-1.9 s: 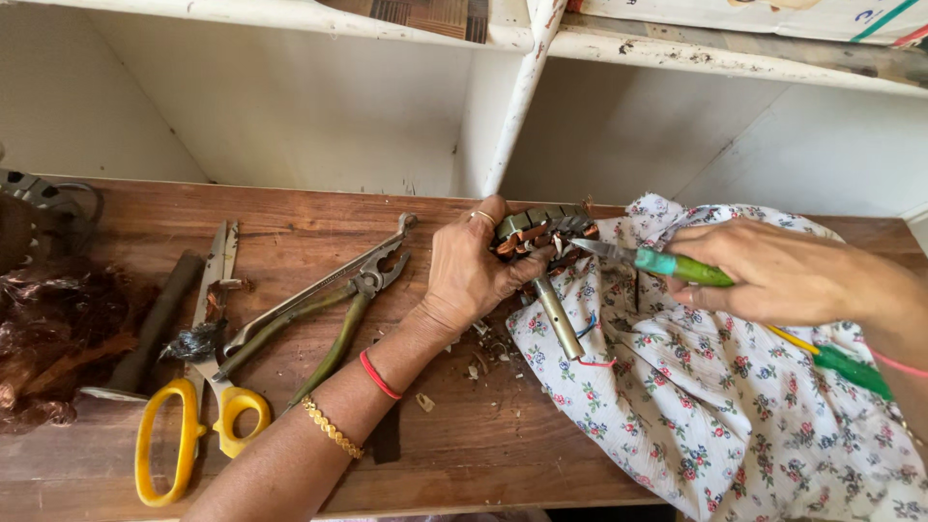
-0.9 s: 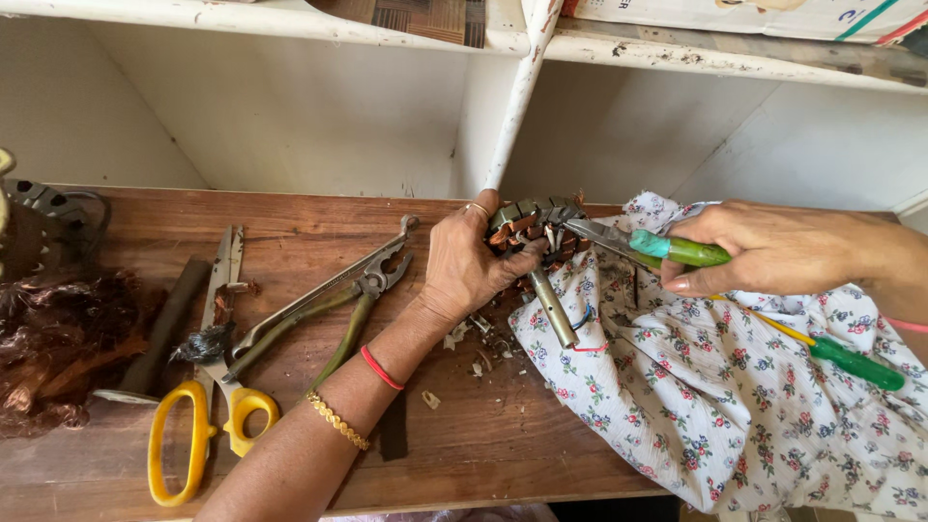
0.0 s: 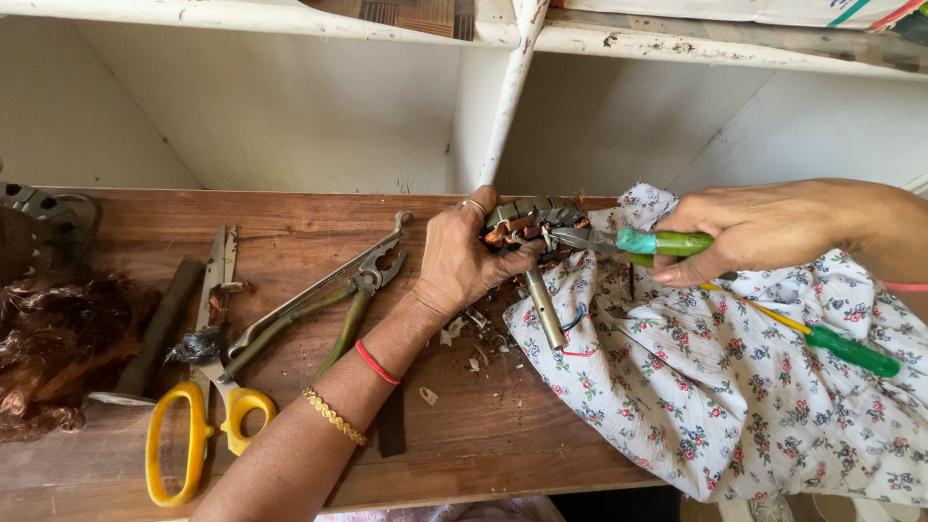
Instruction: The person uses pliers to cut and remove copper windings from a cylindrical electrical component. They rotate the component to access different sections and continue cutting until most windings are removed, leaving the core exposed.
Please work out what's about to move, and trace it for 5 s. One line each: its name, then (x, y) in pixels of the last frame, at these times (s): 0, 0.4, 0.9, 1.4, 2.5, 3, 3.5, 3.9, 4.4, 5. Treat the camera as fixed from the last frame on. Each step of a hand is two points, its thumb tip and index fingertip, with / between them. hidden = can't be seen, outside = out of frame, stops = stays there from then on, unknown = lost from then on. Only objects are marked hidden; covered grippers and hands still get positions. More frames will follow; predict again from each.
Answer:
copper-wound motor stator with shaft: (534, 235) (541, 239) (537, 238) (536, 229) (534, 228) (528, 227) (531, 229) (528, 221) (520, 221) (503, 223)
green cutting pliers with teal tape: (648, 246) (655, 255) (643, 254) (627, 258) (625, 276) (615, 248) (611, 234) (605, 228) (594, 233) (623, 224)
left hand: (533, 243)/(496, 220) (540, 252)/(502, 223) (533, 254)/(498, 222) (527, 241)/(498, 214) (521, 254)/(505, 207) (541, 254)/(508, 213) (544, 259)/(508, 218) (542, 251)/(500, 206) (526, 242)/(498, 209) (486, 179)/(478, 198)
right hand: (661, 288)/(693, 287) (660, 288)/(723, 280) (644, 292)/(695, 298) (619, 294)/(652, 283) (641, 325)/(654, 311) (634, 299)/(629, 294) (642, 280)/(655, 275) (625, 279)/(639, 253) (624, 246)/(618, 228) (622, 239)/(645, 221)

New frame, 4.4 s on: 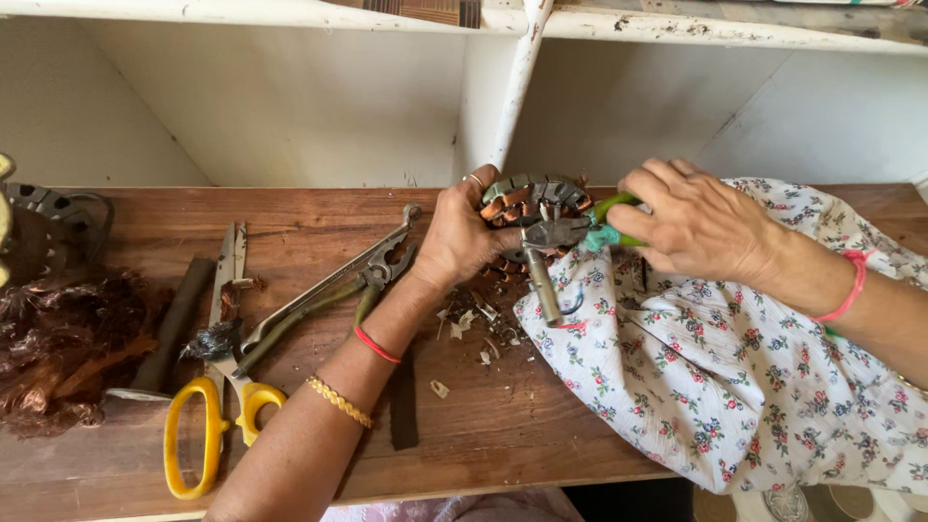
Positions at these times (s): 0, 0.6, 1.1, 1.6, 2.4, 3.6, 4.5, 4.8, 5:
copper-wound motor stator with shaft: (532, 215) (515, 217) (512, 222) (511, 219) (511, 229) stops
green cutting pliers with teal tape: (606, 225) (636, 216) (624, 241) (652, 257) stops
left hand: (538, 235)/(510, 203) (497, 173)/(490, 192) (490, 180)/(477, 210) (482, 177)/(480, 205) (493, 188)/(487, 211) (427, 180)/(462, 193) (456, 174)/(484, 201) (473, 175)/(463, 220) (489, 190)/(468, 219)
right hand: (636, 239)/(631, 220) (635, 232)/(658, 213) (638, 263)/(635, 228) (506, 224)/(536, 174) (515, 221)/(521, 186) (540, 233)/(547, 227) (575, 199)/(563, 178) (572, 222)/(572, 197) (547, 244)/(569, 198)

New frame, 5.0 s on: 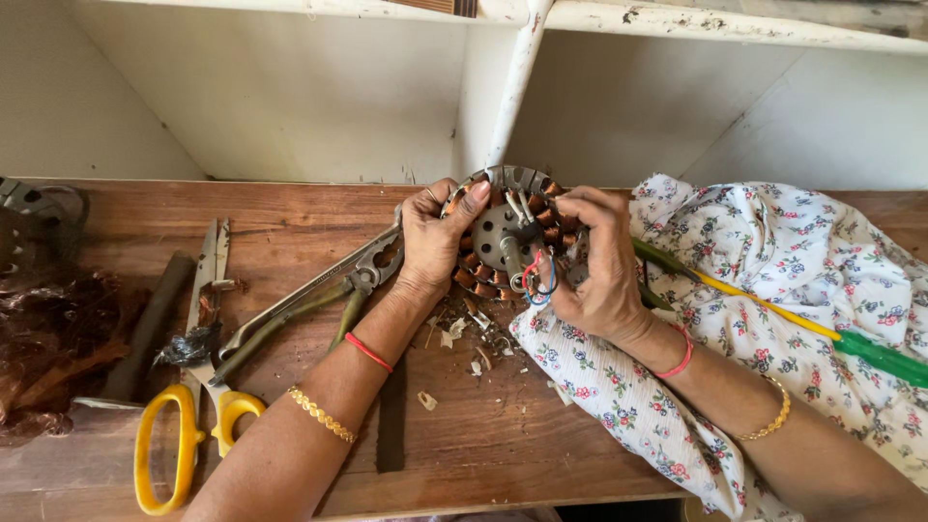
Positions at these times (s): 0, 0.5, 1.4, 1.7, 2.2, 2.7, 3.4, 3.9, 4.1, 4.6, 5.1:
copper-wound motor stator with shaft: (509, 232) (507, 234) (509, 237) (508, 238) (515, 242) (533, 246) (526, 245) (520, 248) (521, 248) (519, 250) (507, 236)
left hand: (484, 189)/(462, 220) (490, 191)/(473, 217) (493, 190)/(491, 202) (498, 190)/(493, 196) (505, 194)/(477, 196) (535, 204)/(539, 193) (528, 236)/(560, 186) (530, 239)/(534, 169) (537, 239)/(533, 183) (533, 238)/(533, 214) (491, 183)/(512, 188)
right hand: (545, 248)/(568, 199) (535, 256)/(543, 222) (522, 280)/(549, 239) (545, 259)/(562, 252) (548, 248)/(558, 237) (557, 235)/(564, 229) (556, 217)/(577, 197) (549, 239)/(543, 176) (553, 228)/(556, 208) (540, 194)/(554, 192) (590, 196)/(602, 177)

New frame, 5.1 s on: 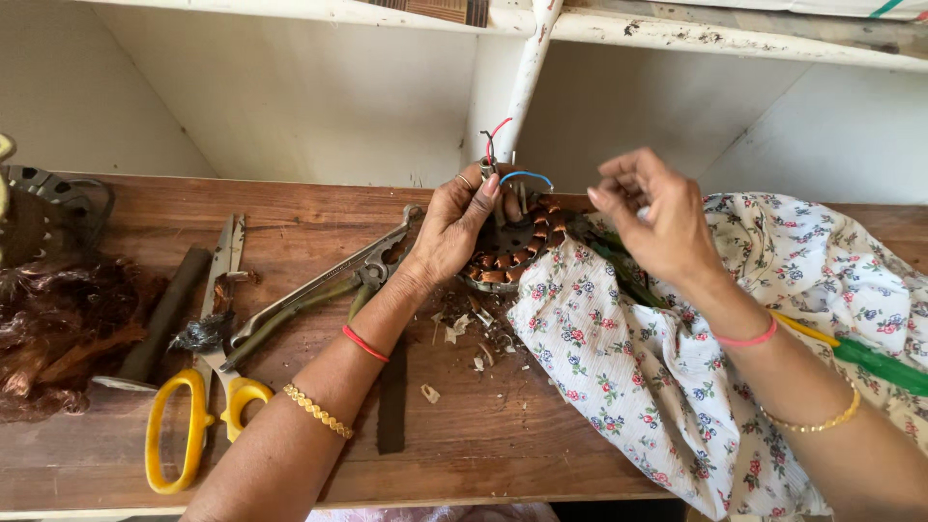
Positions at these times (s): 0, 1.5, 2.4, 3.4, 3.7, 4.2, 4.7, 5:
copper-wound motor stator with shaft: (512, 232) (518, 229) (520, 228) (526, 247) (530, 256) stops
green cutting pliers with teal tape: (621, 265) (654, 213) (603, 216) (606, 235) (608, 249) (614, 259) (619, 250) (625, 253)
left hand: (497, 180)/(518, 185) (500, 308)/(486, 187) (521, 292)/(503, 153) (513, 208)/(511, 186) stops
right hand: (593, 195)/(605, 177) (682, 250)/(674, 218) (670, 250)/(655, 226) (670, 237)/(630, 226) (658, 255)/(613, 232) (682, 275)/(643, 248) (654, 294)/(639, 288) (659, 300)/(651, 291)

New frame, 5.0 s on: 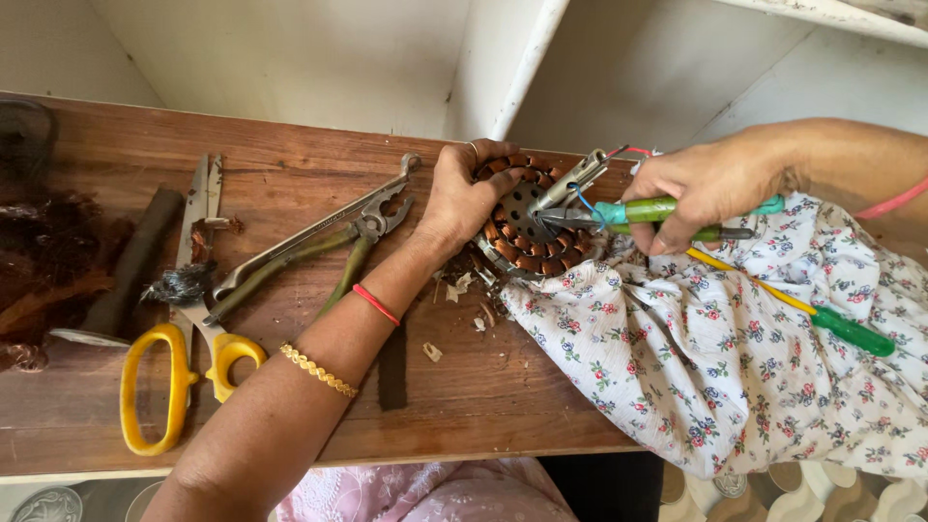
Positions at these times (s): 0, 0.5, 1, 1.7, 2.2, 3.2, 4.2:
green cutting pliers with teal tape: (629, 219) (612, 241) (606, 238) (621, 232) (610, 241) (623, 240) (604, 244)
right hand: (659, 266)/(650, 259) (661, 266)/(646, 255) (674, 254)/(633, 236) (650, 276)/(644, 276) (663, 254)/(631, 243) (662, 278)/(633, 269) (667, 254)/(630, 244)

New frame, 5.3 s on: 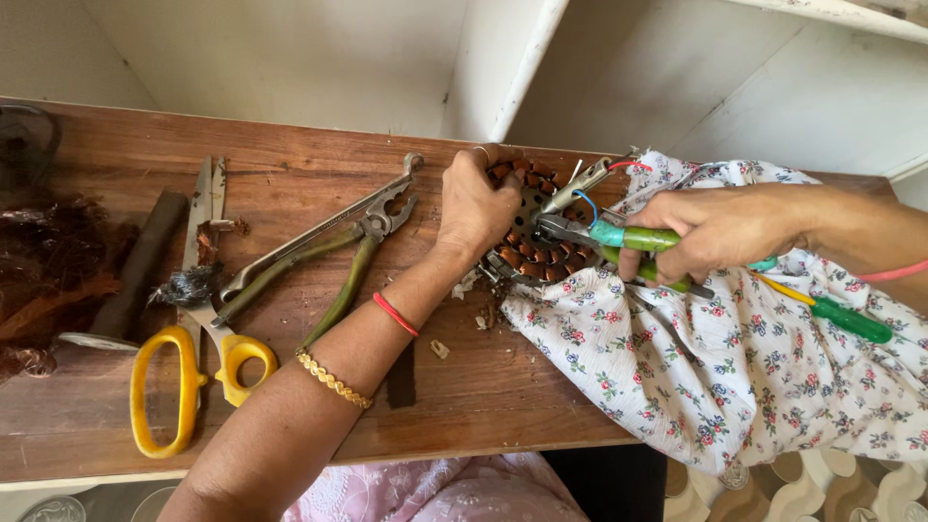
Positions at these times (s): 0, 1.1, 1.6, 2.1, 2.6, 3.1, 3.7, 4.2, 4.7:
green cutting pliers with teal tape: (626, 244) (607, 245) (623, 255) (618, 252) (608, 247) (630, 254) (631, 246) (632, 244) (612, 245)
right hand: (657, 288)/(631, 284) (664, 260)/(632, 244) (653, 297)/(623, 287) (646, 293)/(638, 282) (666, 265)/(633, 248) (666, 294)/(636, 278) (649, 292)/(645, 285) (658, 287)/(649, 279) (659, 271)/(636, 255)

